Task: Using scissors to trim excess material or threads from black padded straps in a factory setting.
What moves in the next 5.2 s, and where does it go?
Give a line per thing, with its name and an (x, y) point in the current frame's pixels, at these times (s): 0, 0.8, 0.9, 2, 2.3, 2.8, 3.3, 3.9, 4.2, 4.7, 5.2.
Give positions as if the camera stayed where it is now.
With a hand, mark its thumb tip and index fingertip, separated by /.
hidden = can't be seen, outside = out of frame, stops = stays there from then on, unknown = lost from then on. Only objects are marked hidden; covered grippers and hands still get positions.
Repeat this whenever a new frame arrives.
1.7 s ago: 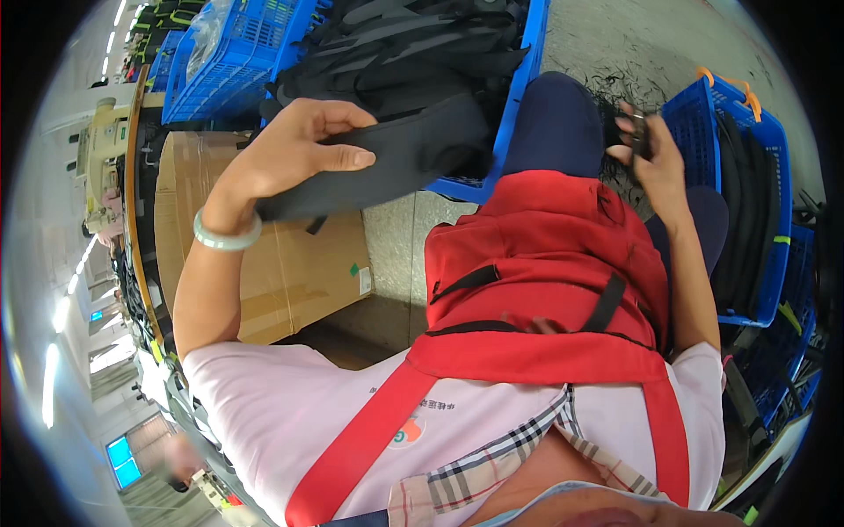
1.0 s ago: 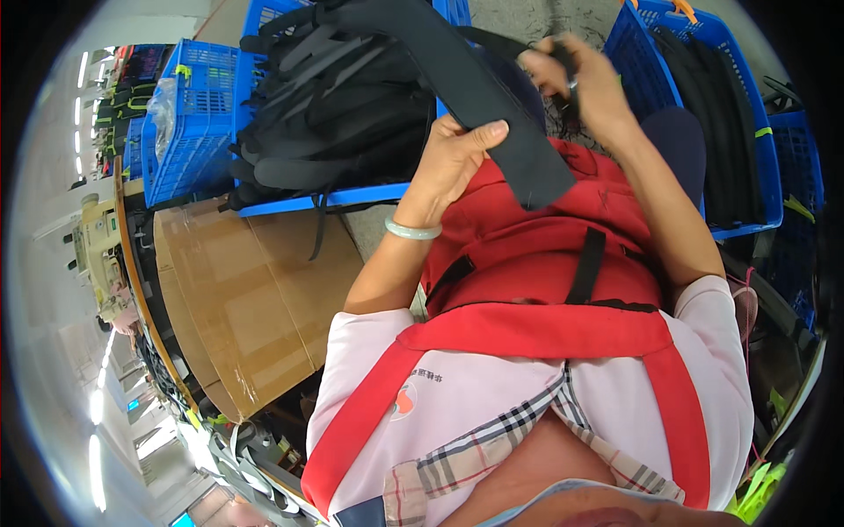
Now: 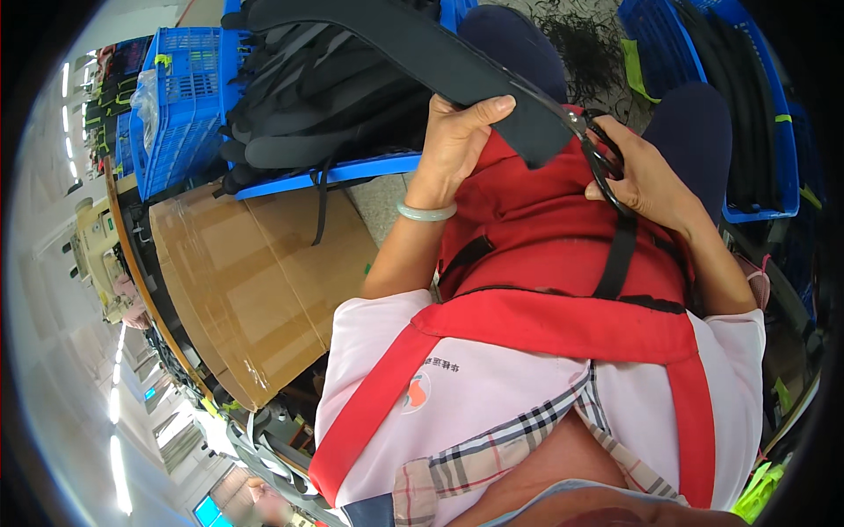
black-handled metal scissors: (578, 125) (574, 121) (573, 120) (574, 124) (572, 108) (580, 136) (552, 52) (626, 3) (633, 30) (626, 68) (632, 120)
black padded strap: (429, 53) (432, 54) (431, 52) (450, 46) (447, 21) (434, 45) (443, 14) (465, 0) (528, 152) (515, 175) (510, 182)
left hand: (507, 102)/(498, 83) (520, 115)/(515, 98) (512, 108)/(507, 92) (534, 114)/(528, 95) (543, 112)/(545, 90) (426, 26)/(420, 9) (489, 24)/(479, 10) (497, 64)/(485, 41) (514, 183)/(498, 167) (573, 97)/(572, 81) (567, 114)/(569, 89)
right hand: (583, 188)/(592, 133) (567, 167)/(591, 143) (568, 166)/(590, 141) (566, 163)/(573, 141) (567, 146)/(573, 121) (575, 166)/(588, 145) (546, 110)/(560, 57) (585, 39)/(602, 32) (595, 48)/(603, 45) (603, 97)/(613, 94) (624, 186)/(641, 135)

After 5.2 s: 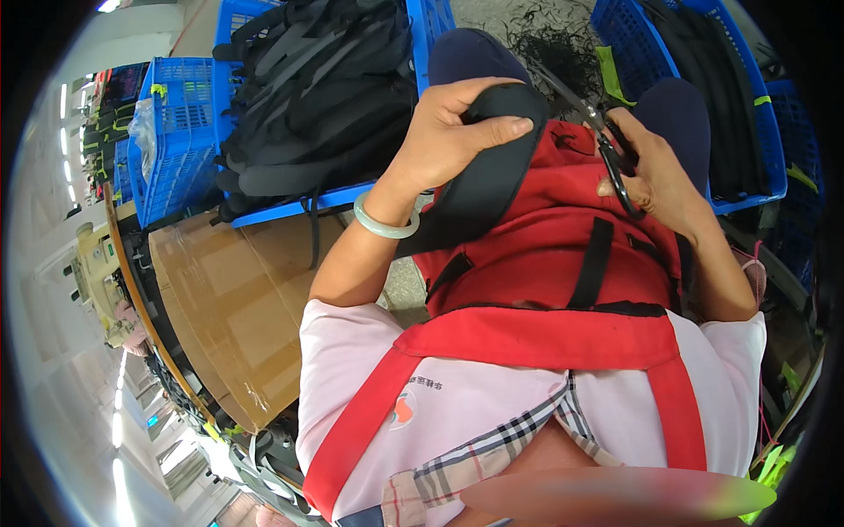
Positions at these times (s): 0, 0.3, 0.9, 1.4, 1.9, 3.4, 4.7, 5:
black-handled metal scissors: (593, 121) (619, 136) (656, 60) (581, 77) (560, 138) (561, 148) (551, 143) (548, 138)
black padded strap: (475, 195) (475, 204) (512, 160) (412, 71) (387, 77) (398, 76) (413, 77) (434, 82)
left hand: (523, 124)/(525, 99) (546, 154)/(553, 125) (565, 248)/(574, 235) (527, 105)/(517, 73) (483, 105)/(463, 79) (482, 118)/(474, 97) (495, 128)/(490, 108) (473, 117)/(471, 98)
right hand: (591, 187)/(605, 135) (624, 197)/(638, 148) (612, 88)/(602, 78) (547, 105)/(555, 102) (556, 203)/(570, 154) (560, 200)/(576, 164) (541, 200)/(559, 156) (548, 182)/(569, 159)

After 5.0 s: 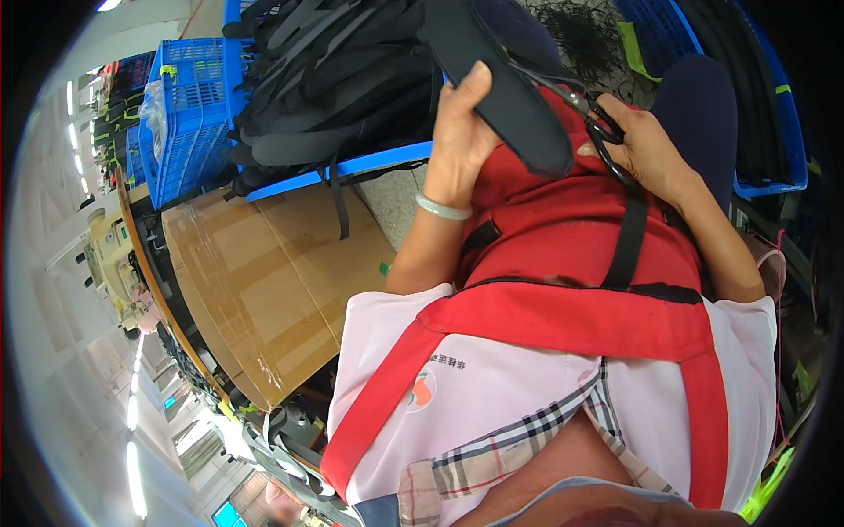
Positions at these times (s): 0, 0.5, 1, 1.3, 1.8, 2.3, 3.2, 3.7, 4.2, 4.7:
black-handled metal scissors: (580, 103) (572, 96) (574, 98) (578, 100) (576, 99) (579, 91) (572, 84) stops
black padded strap: (462, 40) (449, 32) (451, 35) (460, 38) (459, 37) (460, 35) (468, 37) (483, 42) (486, 46) (491, 46)
left hand: (503, 76)/(501, 57) (523, 79)/(511, 56) (516, 76)/(507, 54) (513, 76)/(501, 54) (523, 82)/(514, 55) (519, 78)/(508, 53) (521, 67)/(510, 45) (507, 52)/(498, 38) (525, 64)/(513, 46) (534, 74)/(523, 51)
right hand: (582, 148)/(602, 126) (584, 141)/(587, 97) (584, 139)/(588, 106) (586, 161)/(593, 97) (581, 160)/(591, 104) (604, 146)/(598, 98) (583, 121)/(588, 90) (588, 118)/(596, 99) (581, 113)/(589, 86) (578, 111)/(585, 84)

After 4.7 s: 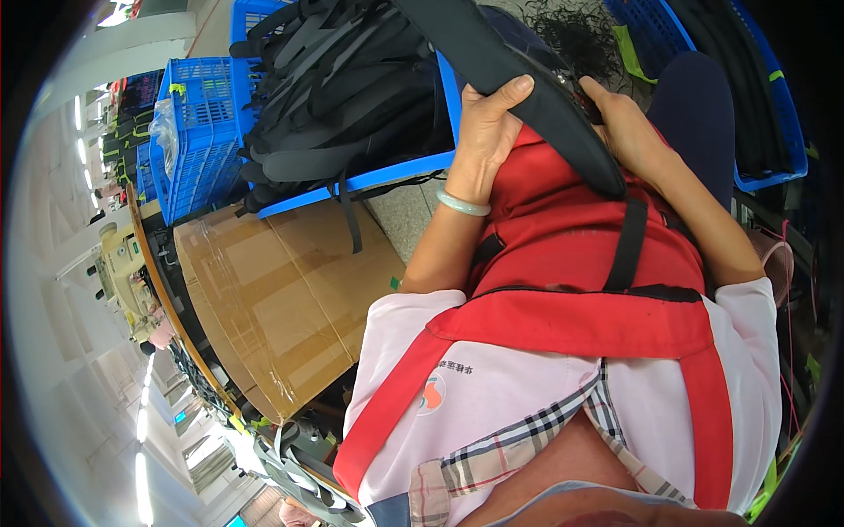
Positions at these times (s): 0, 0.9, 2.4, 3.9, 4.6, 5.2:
black padded strap: (485, 59) (479, 76) (490, 83) (501, 68) (499, 72) (508, 77)
left hand: (528, 84)/(516, 62) (503, 81)/(490, 68) (485, 70)/(479, 61) (509, 70)/(498, 55) (487, 61)/(481, 49) (489, 63)/(479, 49)

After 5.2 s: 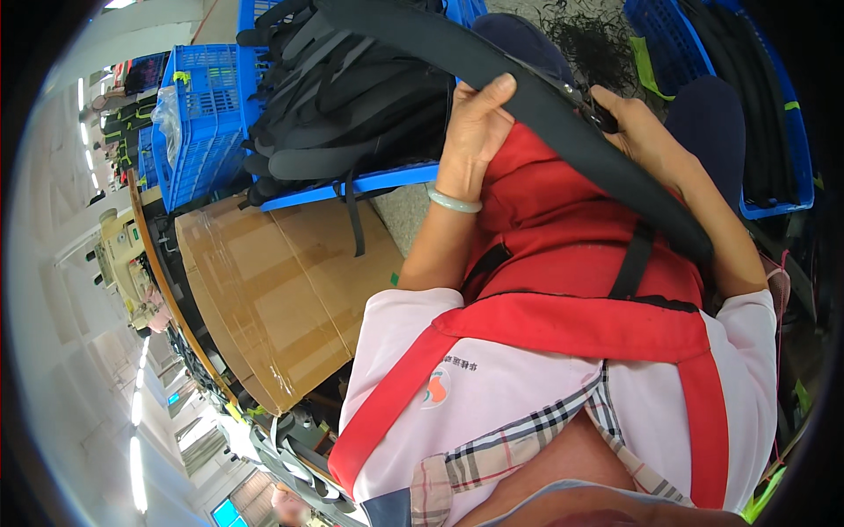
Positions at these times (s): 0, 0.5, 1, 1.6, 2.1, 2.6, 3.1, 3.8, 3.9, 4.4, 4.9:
black-handled metal scissors: (580, 97) (568, 90) (578, 93) (555, 74) (561, 76) (563, 82) (543, 67) (536, 57) (543, 59) (619, 48) hidden
black padded strap: (527, 95) (528, 98) (524, 98) (526, 98) (533, 106) (530, 104) (532, 109) (545, 115) (552, 117) (553, 111) (733, 31)
left hand: (509, 78)/(500, 63) (510, 74)/(501, 63) (495, 65)/(490, 53) (498, 66)/(493, 54) (500, 67)/(495, 55) (462, 47)/(457, 35) (467, 45)/(463, 39) (477, 46)/(473, 33) (479, 47)/(474, 34) (475, 20)/(476, 12) (584, 40)/(589, 33)
right hand: (585, 135)/(590, 114) (587, 131)/(586, 95) (581, 121)/(583, 104) (577, 115)/(575, 80) (577, 115)/(577, 80) (569, 112)/(573, 93) (549, 96)/(557, 79) (537, 81)/(538, 68) (537, 82)/(540, 72) (586, 35)/(588, 47) unknown

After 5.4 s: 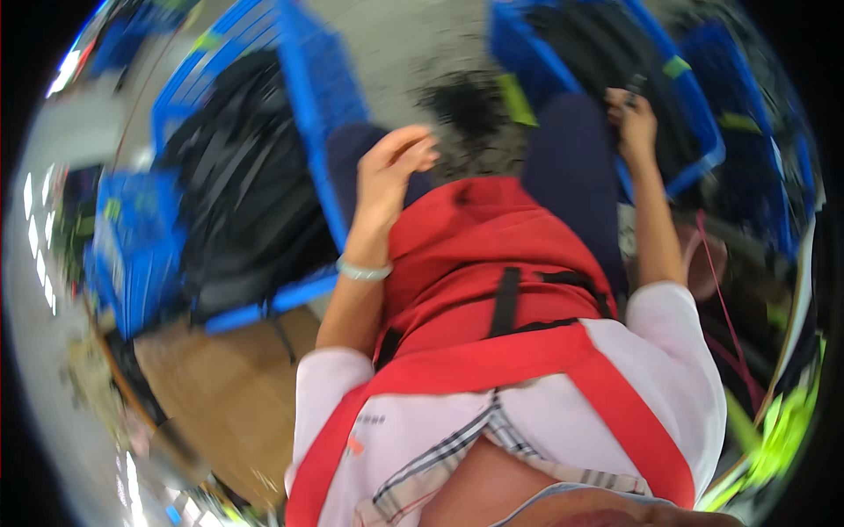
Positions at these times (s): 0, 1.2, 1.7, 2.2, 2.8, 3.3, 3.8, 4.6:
black-handled metal scissors: (632, 95) (486, 115) (418, 191) (434, 115) (443, 207) (402, 148) stops
black padded strap: hidden (135, 184) (401, 252) (333, 200) (321, 172) (315, 149) (312, 139) (322, 144)
left hand: (422, 146)/(425, 133) (171, 288)/(156, 275) (339, 249)/(348, 223) (394, 227)/(392, 199) (300, 151)/(297, 139) (319, 137)/(313, 128) (313, 127)/(308, 114) (328, 133)/(321, 123)
right hand: (614, 98)/(613, 94) (472, 119)/(478, 115) (419, 238)/(414, 223) (405, 156)/(408, 143) (440, 233)/(449, 208) (408, 205)/(416, 151) (398, 191)/(410, 154) (405, 201)/(420, 149)

